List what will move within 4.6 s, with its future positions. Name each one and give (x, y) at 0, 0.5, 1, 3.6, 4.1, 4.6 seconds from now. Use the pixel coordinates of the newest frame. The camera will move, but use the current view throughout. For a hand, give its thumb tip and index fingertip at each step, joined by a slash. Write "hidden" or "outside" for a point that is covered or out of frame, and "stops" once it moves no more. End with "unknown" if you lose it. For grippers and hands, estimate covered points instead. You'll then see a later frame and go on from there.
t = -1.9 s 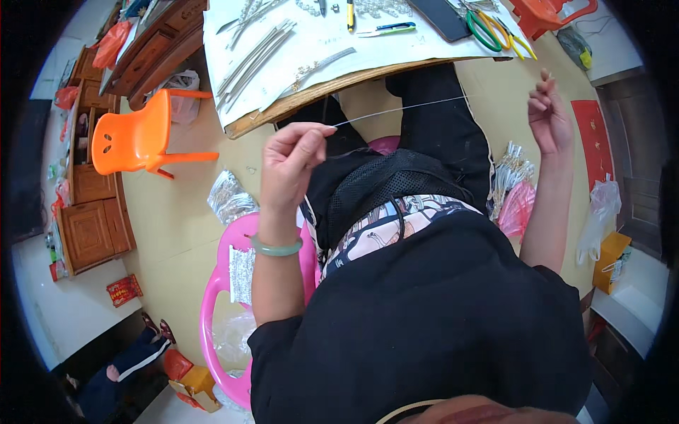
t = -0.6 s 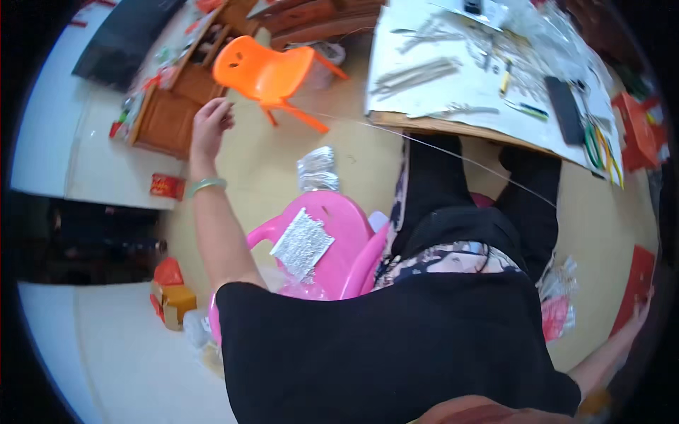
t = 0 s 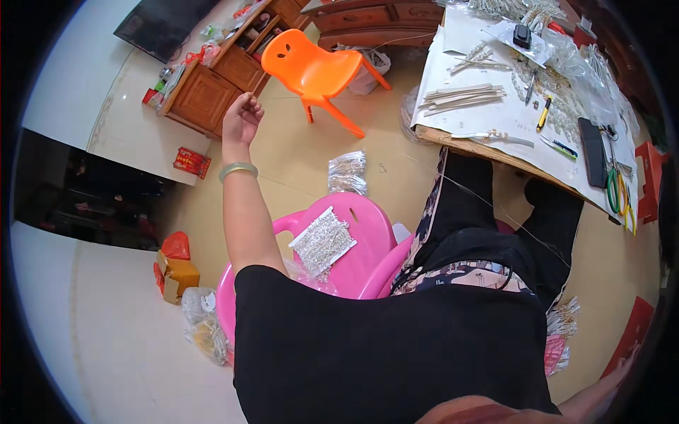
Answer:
long thin silver wire: (467, 190) (519, 241) hidden (511, 169) (491, 166) (495, 166)
left hand: (246, 95)/(250, 94) (429, 102)/(436, 53) (548, 170)/(557, 201) (279, 83)/(283, 81) (276, 87)/(281, 86) (272, 95)/(275, 92)

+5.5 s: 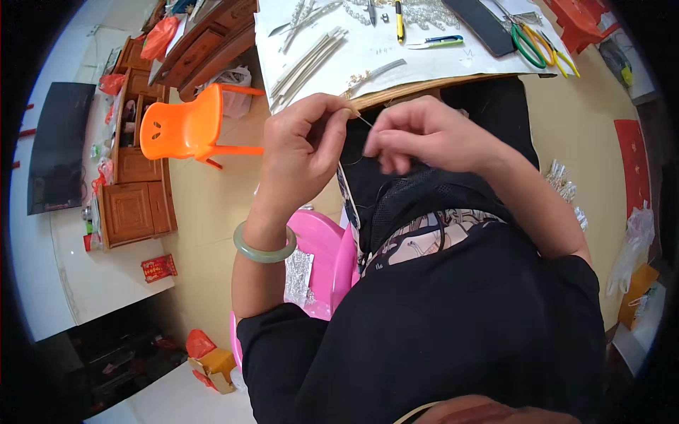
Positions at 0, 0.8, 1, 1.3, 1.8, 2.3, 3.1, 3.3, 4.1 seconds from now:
long thin silver wire: (366, 122) (448, 91) (418, 106) (404, 142) (399, 154) (401, 155) (402, 162) (402, 163) (403, 169)
left hand: (343, 112)/(347, 114) (164, 172)/(171, 168) (143, 197)/(148, 192) (142, 206)/(146, 201) (142, 208)/(146, 204) (148, 204)/(151, 200) (155, 204)/(160, 201) (158, 205)/(162, 201) (169, 203)/(173, 200)
right hand: (380, 142)/(372, 148) (626, 120)/(619, 120) (641, 134)/(634, 128) (642, 154)/(636, 148) (645, 171)/(642, 163) (649, 175)/(645, 168) (644, 173)/(642, 163) (644, 169)/(642, 161) (642, 170)/(640, 168)

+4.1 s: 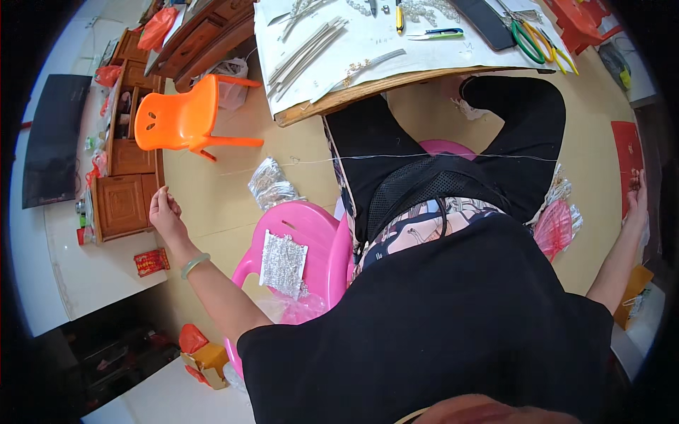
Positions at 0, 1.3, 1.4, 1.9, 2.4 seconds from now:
long thin silver wire: (403, 156) (411, 165) (411, 165) (411, 168) (410, 174)
left hand: (163, 189)/(166, 185) (184, 184)/(189, 181) (185, 184)/(190, 180) (189, 186)/(193, 183) (194, 192)/(199, 189)
right hand: (640, 171)/(638, 170) (634, 181)/(632, 180) (634, 180)/(631, 180) (632, 180)/(630, 180) (627, 180)/(624, 181)

